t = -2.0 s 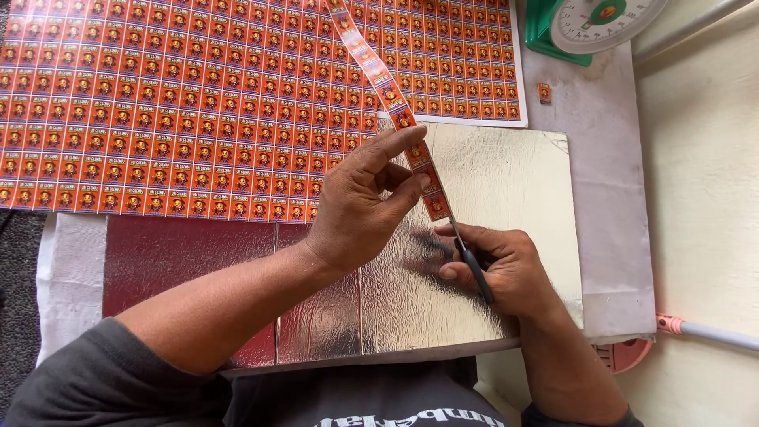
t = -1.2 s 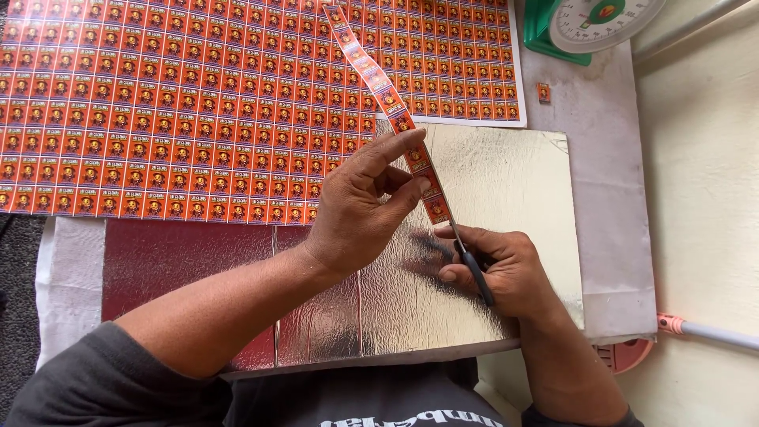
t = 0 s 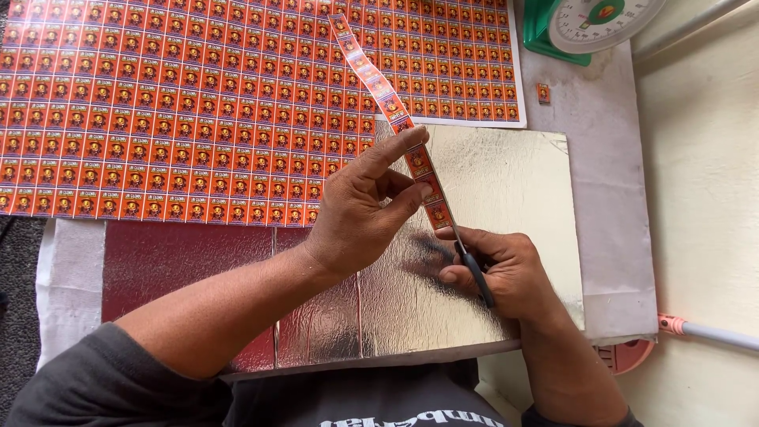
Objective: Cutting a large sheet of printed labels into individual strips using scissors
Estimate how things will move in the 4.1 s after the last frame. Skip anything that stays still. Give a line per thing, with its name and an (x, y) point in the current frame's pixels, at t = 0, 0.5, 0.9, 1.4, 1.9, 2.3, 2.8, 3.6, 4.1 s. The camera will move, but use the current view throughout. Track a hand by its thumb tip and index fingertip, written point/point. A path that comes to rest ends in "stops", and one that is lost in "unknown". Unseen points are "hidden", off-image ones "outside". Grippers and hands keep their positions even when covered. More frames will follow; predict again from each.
left hand: (428, 194)/(425, 134) (429, 196)/(425, 135) (430, 197)/(425, 137) (425, 185)/(419, 133) stops

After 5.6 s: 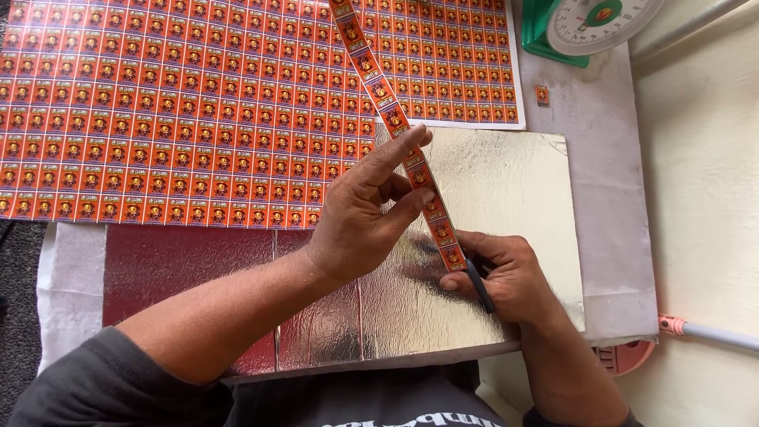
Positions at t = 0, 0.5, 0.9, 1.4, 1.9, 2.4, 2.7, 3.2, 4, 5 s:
strip of orange printed labels: (402, 134) (402, 134) (402, 133) (402, 136) (403, 136) (401, 135) (401, 135) (402, 135) (412, 154) (411, 155)
left hand: (428, 198)/(422, 131) (428, 198)/(421, 131) (429, 198)/(421, 132) (418, 184)/(418, 131) (419, 185)/(420, 133) (419, 185)/(418, 133) (419, 186)/(420, 133) (419, 186)/(420, 134) (426, 195)/(423, 128) (421, 189)/(423, 134)
right hand: (444, 287)/(429, 231) (444, 286)/(429, 232) (444, 286)/(430, 232) (445, 288)/(429, 232) (443, 287)/(428, 234) (445, 287)/(429, 229) (443, 285)/(428, 231) (442, 283)/(427, 231) (429, 280)/(424, 234) (435, 282)/(426, 233)

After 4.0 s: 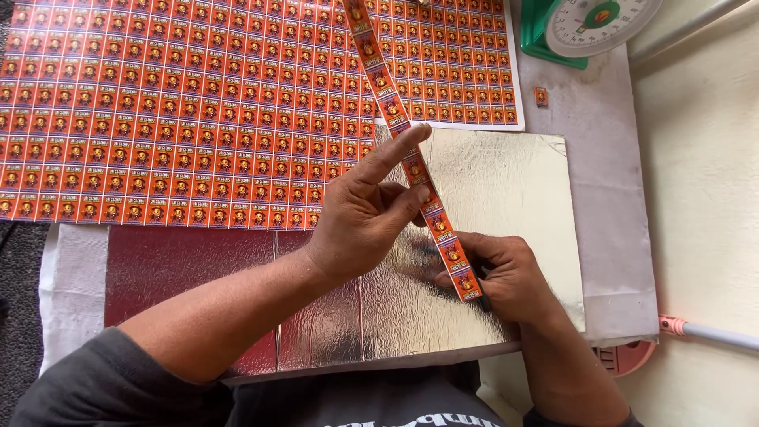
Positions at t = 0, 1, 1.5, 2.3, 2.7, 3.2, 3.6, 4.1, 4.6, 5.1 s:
strip of orange printed labels: (412, 154) (410, 156) (412, 159) (412, 159) (411, 160) (412, 163) (413, 162) (412, 164) (416, 171) (416, 171)

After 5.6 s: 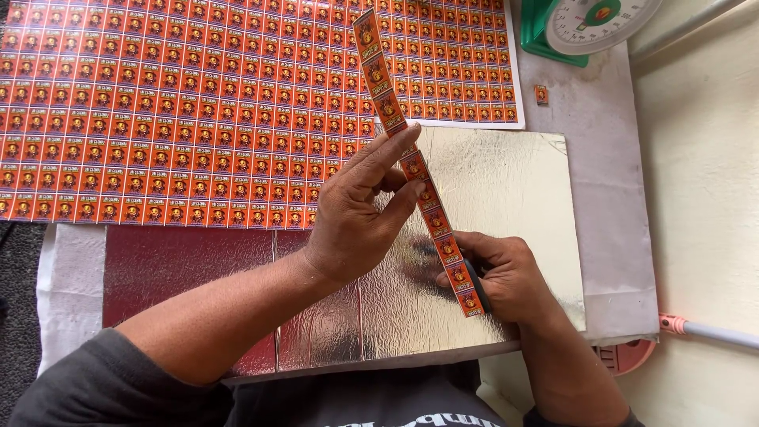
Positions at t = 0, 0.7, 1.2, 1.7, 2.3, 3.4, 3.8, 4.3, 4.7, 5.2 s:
strip of orange printed labels: (415, 171) (414, 171) (424, 187) (426, 189) (426, 188) (429, 202) (430, 203) (429, 202) (429, 201) (440, 226)
left hand: (418, 187)/(414, 132) (412, 176)/(409, 129) (421, 192)/(416, 127) (421, 195)/(416, 130) (422, 195)/(417, 130) (422, 192)/(416, 136) (420, 193)/(418, 136) (419, 193)/(418, 137) (421, 191)/(419, 137) (428, 201)/(412, 130)

